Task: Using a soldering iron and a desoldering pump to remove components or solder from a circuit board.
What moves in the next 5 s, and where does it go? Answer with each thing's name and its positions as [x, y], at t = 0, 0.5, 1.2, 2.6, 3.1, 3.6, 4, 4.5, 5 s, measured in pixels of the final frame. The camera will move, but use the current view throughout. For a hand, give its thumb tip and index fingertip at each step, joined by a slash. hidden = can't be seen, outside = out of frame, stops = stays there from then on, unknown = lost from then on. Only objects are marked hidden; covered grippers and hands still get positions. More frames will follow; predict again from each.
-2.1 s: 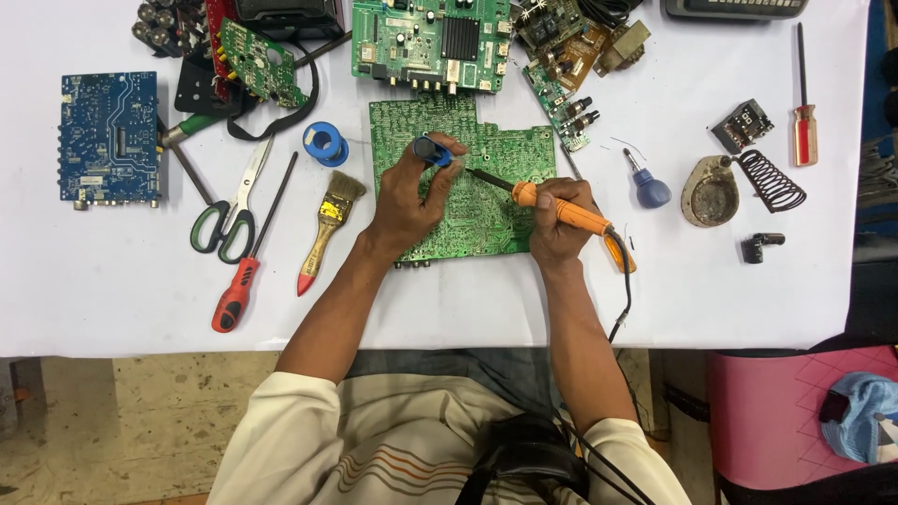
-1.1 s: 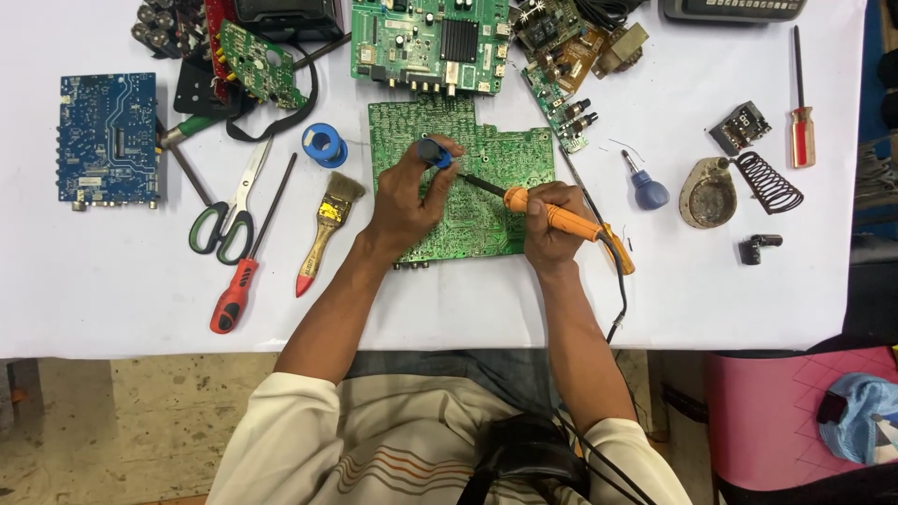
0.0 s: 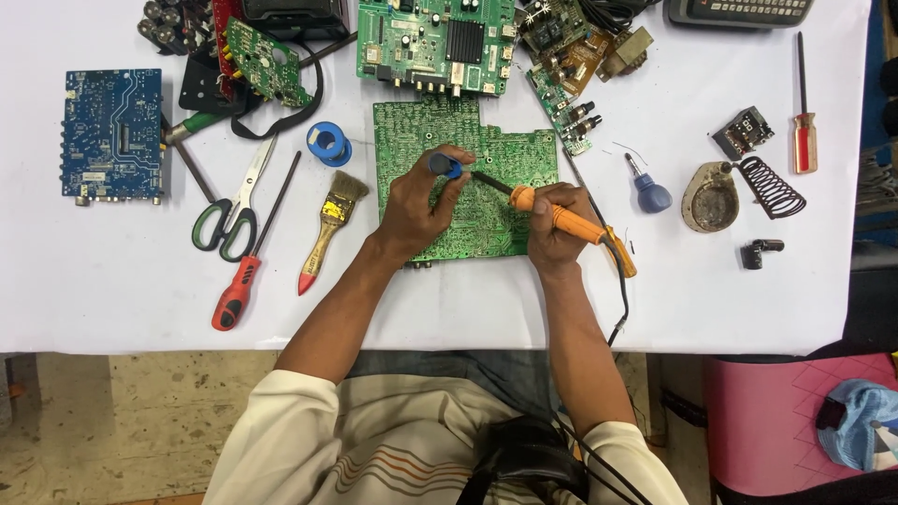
orange soldering iron: [543, 208] [548, 207] [546, 208] [569, 205] [576, 203] [580, 201] [582, 205] [560, 209] [546, 208]
blue desoldering pump: [448, 167] [441, 160] [445, 166] [456, 157] [471, 169] [477, 173] [479, 177] [471, 161] [453, 153]
left hand: [462, 172]/[464, 151] [457, 166]/[457, 145] [457, 167]/[458, 147] [476, 169]/[475, 146] [483, 172]/[488, 150] [495, 178]/[495, 159] [495, 180]/[496, 162] [482, 175]/[483, 153] [467, 167]/[470, 147]
right hand: [539, 196]/[539, 203] [547, 194]/[546, 201] [545, 195]/[546, 205] [578, 190]/[574, 201] [585, 187]/[580, 198] [590, 186]/[585, 195] [594, 190]/[588, 201] [566, 193]/[564, 206] [547, 192]/[546, 206]

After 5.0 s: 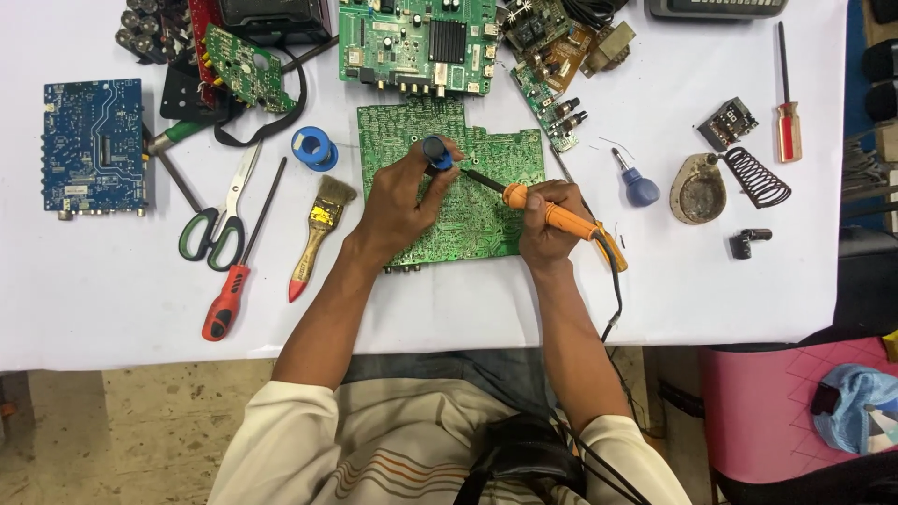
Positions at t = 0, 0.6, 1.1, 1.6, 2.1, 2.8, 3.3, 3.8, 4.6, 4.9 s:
blue desoldering pump: [439, 154] [434, 161] [437, 157] [429, 155] [427, 153] [437, 156] [424, 150] stops
left hand: [453, 168]/[456, 147] [450, 168]/[450, 145] [452, 167]/[452, 144] [448, 165]/[445, 144] [446, 163]/[442, 141] [451, 165]/[451, 143] [443, 161]/[441, 141] stops

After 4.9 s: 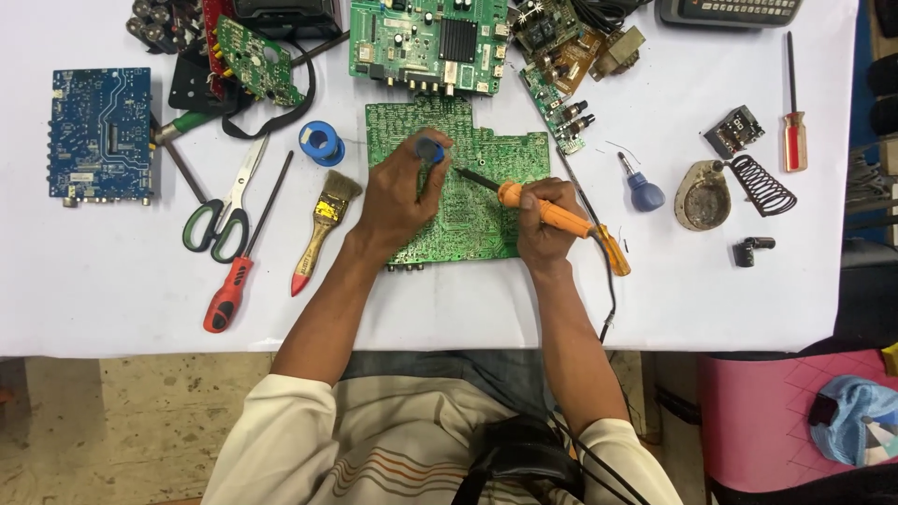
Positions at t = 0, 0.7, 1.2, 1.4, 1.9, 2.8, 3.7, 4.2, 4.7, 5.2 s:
orange soldering iron: [529, 203] [526, 204] [561, 205] [536, 193] [562, 196] [517, 200] [540, 184] [543, 191] stops
blue desoldering pump: [432, 151] [416, 148] [453, 158] [478, 168] [510, 189] [500, 173] [421, 137] [421, 144] [421, 146] [427, 156]
left hand: [445, 159]/[446, 140] [435, 160]/[438, 143] [464, 181]/[468, 160] [484, 183]/[485, 165] [514, 206]/[515, 184] [497, 198]/[498, 179] [435, 159]/[445, 133] [443, 156]/[443, 131] [441, 156]/[439, 135] [447, 163]/[444, 143]
right hand: [526, 190]/[529, 200] [523, 193]/[525, 201] [541, 249]/[567, 199] [498, 237]/[528, 191] [514, 201]/[553, 204] [476, 213]/[497, 196] [540, 187]/[530, 164] [542, 192]/[533, 175] [544, 189]/[531, 180] [546, 186]/[534, 176]

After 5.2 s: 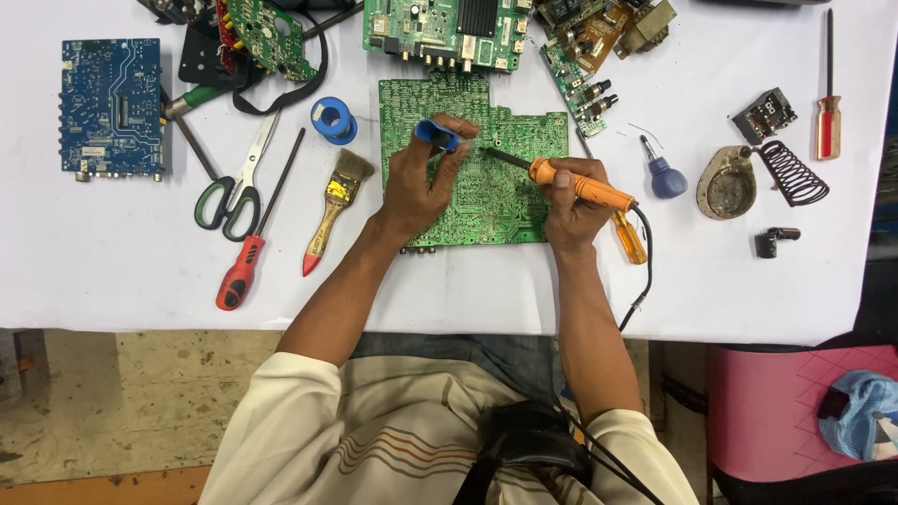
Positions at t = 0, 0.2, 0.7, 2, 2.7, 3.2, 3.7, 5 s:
blue desoldering pump: [442, 137] [450, 145] [455, 153] [451, 149] [455, 146] [450, 142] stops

